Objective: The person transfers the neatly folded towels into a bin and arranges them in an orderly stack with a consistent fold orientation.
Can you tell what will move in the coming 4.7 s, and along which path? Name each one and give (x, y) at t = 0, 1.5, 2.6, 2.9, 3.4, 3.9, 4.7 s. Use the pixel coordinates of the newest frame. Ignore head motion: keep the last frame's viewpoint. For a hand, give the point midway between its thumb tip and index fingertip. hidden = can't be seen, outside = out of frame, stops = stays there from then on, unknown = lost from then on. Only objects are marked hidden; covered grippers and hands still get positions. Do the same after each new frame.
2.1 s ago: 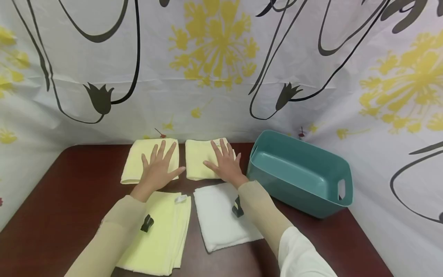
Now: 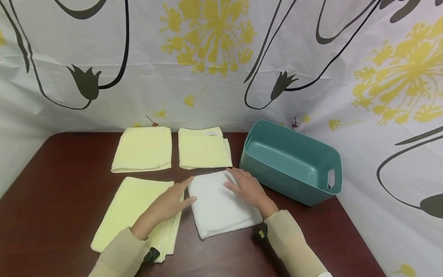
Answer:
folded white towel: (221, 204) (221, 204) (223, 201) (223, 202) (223, 204) (223, 200) (224, 187)
left hand: (198, 187) (205, 200) (209, 203) (209, 203) (208, 204) (206, 199) (205, 184)
right hand: (230, 176) (244, 194) (241, 197) (239, 196) (240, 198) (241, 195) (244, 185)

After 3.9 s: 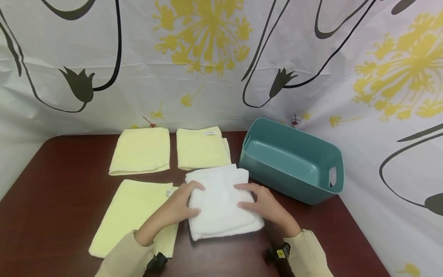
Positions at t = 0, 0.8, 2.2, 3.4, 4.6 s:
folded white towel: (221, 202) (222, 188) (250, 161) (277, 156) (296, 151)
left hand: (205, 200) (204, 185) (231, 151) (261, 142) (284, 136)
right hand: (241, 196) (243, 186) (271, 161) (299, 155) (316, 153)

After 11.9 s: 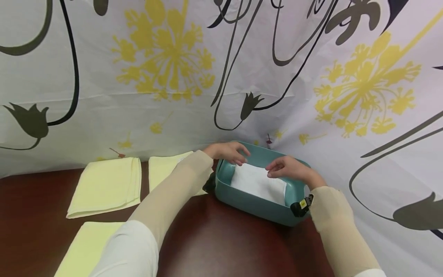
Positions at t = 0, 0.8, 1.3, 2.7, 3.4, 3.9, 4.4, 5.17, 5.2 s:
left hand: (252, 160) (239, 160) (226, 159) (196, 179) (180, 194) (166, 201) (154, 209) (135, 219) (134, 220)
right hand: (271, 173) (256, 175) (245, 177) (207, 201) (192, 217) (183, 226) (179, 233) (169, 242) (169, 242)

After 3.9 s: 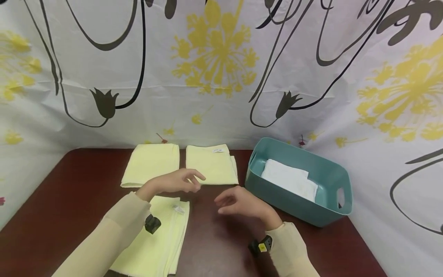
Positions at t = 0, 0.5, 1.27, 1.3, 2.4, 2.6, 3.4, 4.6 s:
left hand: (205, 184) (195, 189) (178, 196) (178, 196) (154, 203) (149, 205) (126, 213) (129, 217)
right hand: (219, 207) (215, 213) (205, 219) (205, 220) (194, 229) (192, 230) (186, 235) (177, 230)

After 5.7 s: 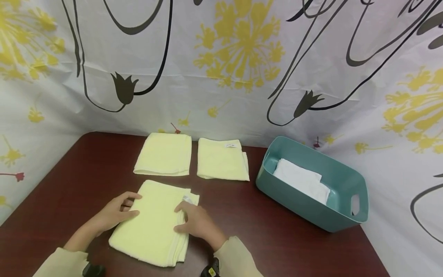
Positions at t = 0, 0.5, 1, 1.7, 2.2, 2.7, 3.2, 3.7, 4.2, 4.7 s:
folded yellow towel: (156, 222) (157, 221) (160, 220) (164, 216) (172, 213) (177, 211) (188, 209) (197, 203) (204, 201) (209, 195)
left hand: (145, 205) (146, 203) (147, 203) (150, 197) (157, 194) (162, 193) (172, 190) (182, 186) (189, 183) (194, 178)
right hand: (179, 221) (182, 219) (186, 215) (192, 209) (201, 206) (206, 204) (216, 202) (225, 198) (232, 196) (236, 190)

